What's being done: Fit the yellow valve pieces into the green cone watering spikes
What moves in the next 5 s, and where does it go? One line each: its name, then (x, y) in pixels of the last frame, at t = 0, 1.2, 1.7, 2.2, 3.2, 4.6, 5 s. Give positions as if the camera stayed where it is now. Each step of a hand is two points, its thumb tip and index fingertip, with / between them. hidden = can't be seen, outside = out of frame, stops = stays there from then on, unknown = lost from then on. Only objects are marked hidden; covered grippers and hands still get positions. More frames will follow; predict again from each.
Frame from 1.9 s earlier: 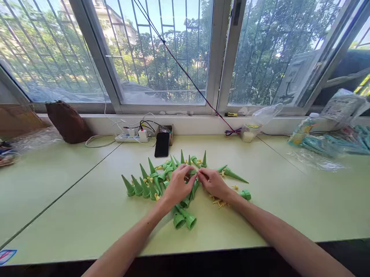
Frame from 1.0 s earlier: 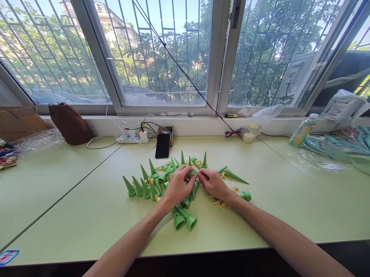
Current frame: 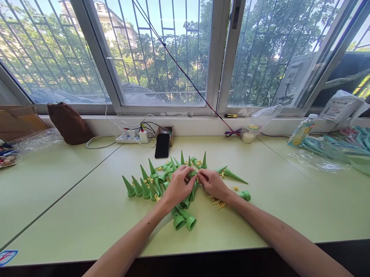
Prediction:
left hand: (195, 175)/(197, 174) (196, 176)/(198, 174) (197, 178)/(199, 174) (198, 179)/(198, 169) (198, 177)/(197, 171) (199, 179)/(201, 175) (200, 182)/(203, 176)

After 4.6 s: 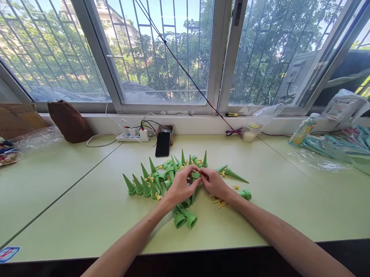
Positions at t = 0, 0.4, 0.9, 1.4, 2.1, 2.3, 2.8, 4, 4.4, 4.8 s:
left hand: (199, 178)/(201, 173) (201, 181)/(204, 174) (201, 181)/(204, 175) (201, 181)/(204, 175) (200, 182)/(204, 177) (201, 183)/(205, 177) (203, 182)/(206, 176) (198, 172)/(197, 169) stops
right hand: (201, 175)/(197, 179) (202, 175)/(199, 180) (203, 176)/(202, 181) (203, 176)/(201, 181) (203, 177)/(200, 181) (204, 178)/(196, 180) (205, 178)/(197, 180) (198, 175)/(194, 171) (200, 169)/(199, 170) (202, 167)/(200, 170)

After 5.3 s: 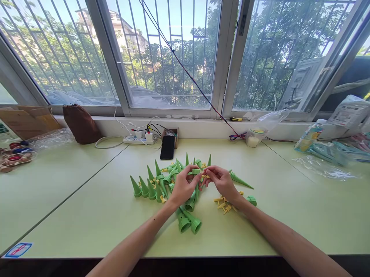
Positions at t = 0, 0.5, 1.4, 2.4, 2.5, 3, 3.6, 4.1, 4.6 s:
right hand: (206, 171)/(205, 173) (207, 170)/(205, 173) (203, 175)/(204, 173) (204, 174)/(204, 176) (204, 174)/(204, 177) (202, 177)/(203, 183) (203, 175)/(203, 180) (205, 171)/(205, 179) (205, 172)/(208, 182)

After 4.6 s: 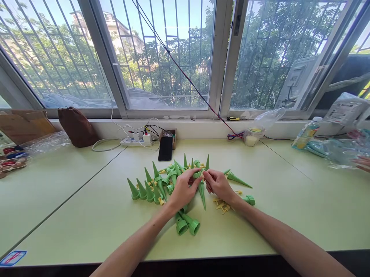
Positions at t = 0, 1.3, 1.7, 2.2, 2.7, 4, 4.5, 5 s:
left hand: (202, 177)/(202, 170) (202, 176)/(202, 170) (203, 177)/(203, 172) (204, 179)/(204, 173) (204, 179)/(204, 175) (203, 182)/(205, 180) (204, 182)/(205, 179) (203, 180)/(204, 175)
right hand: (203, 172)/(207, 182) (202, 174)/(203, 177) (203, 173)/(206, 182) (203, 174)/(204, 181) (202, 175)/(206, 185) (202, 180)/(208, 188) (202, 179)/(207, 188) (202, 175)/(205, 183)

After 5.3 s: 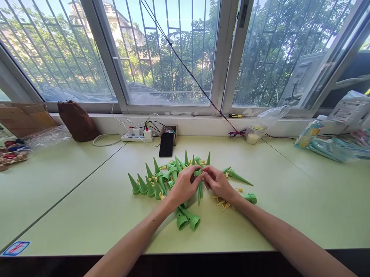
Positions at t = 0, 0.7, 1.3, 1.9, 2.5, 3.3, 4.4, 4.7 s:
right hand: (203, 172)/(202, 176) (204, 169)/(208, 181) (204, 170)/(208, 183) (203, 170)/(204, 176) (203, 170)/(204, 178) (203, 173)/(206, 182) (203, 171)/(204, 175) (204, 170)/(208, 180)

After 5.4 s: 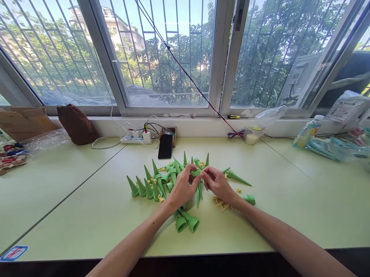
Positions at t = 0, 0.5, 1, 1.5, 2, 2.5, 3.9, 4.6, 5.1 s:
left hand: (201, 175)/(198, 172) (202, 177)/(200, 178) (202, 177)/(200, 178) (203, 179)/(200, 181) (204, 180)/(201, 182) (203, 179)/(200, 180) (203, 179)/(201, 181) (204, 181)/(200, 183) (203, 181)/(198, 185)
right hand: (202, 172)/(203, 178) (202, 171)/(204, 180) (202, 172)/(203, 179) (201, 175)/(202, 181) (202, 178)/(201, 182) (201, 175)/(203, 182) (201, 175)/(202, 181) (203, 180)/(202, 184) (204, 181)/(204, 186)

